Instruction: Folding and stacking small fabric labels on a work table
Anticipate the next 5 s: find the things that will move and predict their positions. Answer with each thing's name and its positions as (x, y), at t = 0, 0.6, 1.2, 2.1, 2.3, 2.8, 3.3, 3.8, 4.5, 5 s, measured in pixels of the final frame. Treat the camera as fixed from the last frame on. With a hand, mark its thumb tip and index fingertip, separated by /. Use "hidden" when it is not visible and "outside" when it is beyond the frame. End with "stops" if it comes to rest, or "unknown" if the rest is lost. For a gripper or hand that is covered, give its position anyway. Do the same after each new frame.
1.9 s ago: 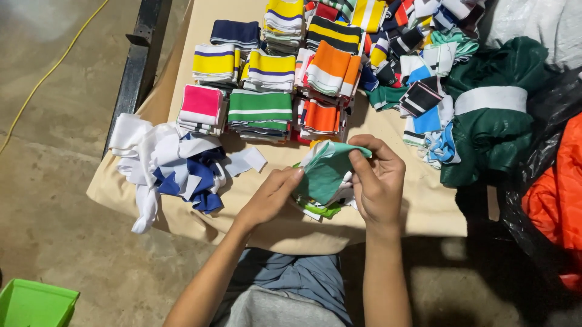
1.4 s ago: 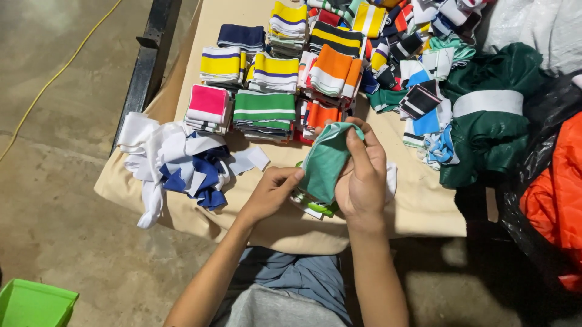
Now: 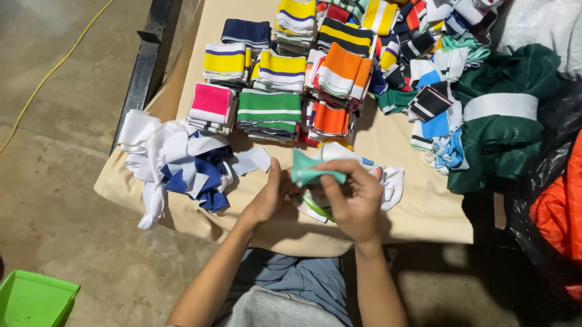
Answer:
mint green fabric label: (309, 171) (299, 175) (307, 177) (315, 164) (316, 165) (294, 146) (205, 104) (198, 101) (206, 98) (209, 96)
left hand: (276, 161)/(313, 184) (287, 150)/(316, 147) (309, 175)/(316, 145) (300, 162)/(288, 155) (309, 168)/(310, 159) (284, 157)/(284, 141) (202, 121)/(197, 106) (196, 121)/(189, 105) (204, 118)/(196, 101) (209, 117)/(196, 98)
right hand: (320, 174)/(320, 167) (304, 182)/(300, 177) (307, 169)/(308, 153) (334, 171)/(330, 169) (330, 170)/(321, 159) (315, 152)/(304, 144) (222, 99)/(209, 95) (210, 98)/(201, 87) (213, 126)/(197, 92) (225, 127)/(201, 91)

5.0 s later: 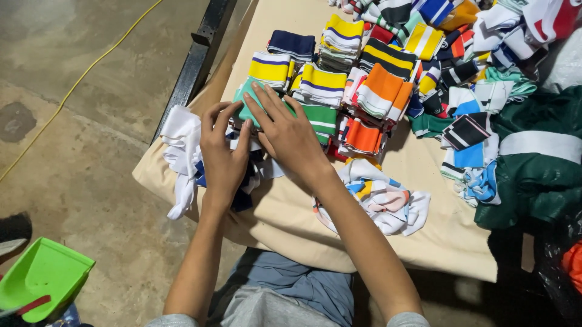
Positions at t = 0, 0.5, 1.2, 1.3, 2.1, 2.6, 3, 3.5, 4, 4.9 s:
bunch of white and multicolored fabric strips: (376, 200) (376, 200) (381, 203) (383, 203) (374, 202) (374, 205) (366, 193) (363, 193) (369, 198) (364, 207)
left hand: (249, 120)/(240, 101) (268, 143)/(253, 123) (346, 207)/(352, 192) (344, 204)/(352, 188) (348, 194)/(349, 174) (355, 228)/(361, 181) (332, 180)/(328, 198) (322, 167)/(330, 182) (332, 193)/(346, 186) (340, 213)/(349, 200)
right hand: (260, 131)/(244, 95) (298, 170)/(298, 142) (371, 184)/(369, 179) (374, 185)/(377, 175) (356, 186)/(361, 184) (365, 185)/(368, 199) (356, 199)/(374, 178) (398, 210)/(393, 180) (372, 203)/(374, 178) (366, 209)/(383, 206)

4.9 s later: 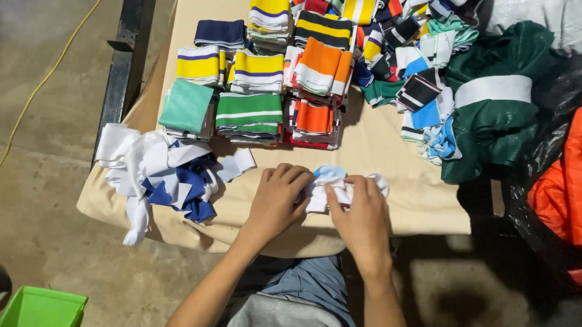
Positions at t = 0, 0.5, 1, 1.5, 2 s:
bunch of white and multicolored fabric strips: (327, 188) (309, 189) (304, 190) (291, 187) (297, 185)
left hand: (307, 199)/(313, 184) (300, 188)/(289, 183) (297, 193)/(296, 190) (369, 169)/(361, 167) (349, 217)/(326, 191)
right hand: (328, 190)/(346, 183) (314, 192)/(327, 185) (309, 193)/(311, 189) (381, 82)/(379, 85) (369, 81)/(375, 80)

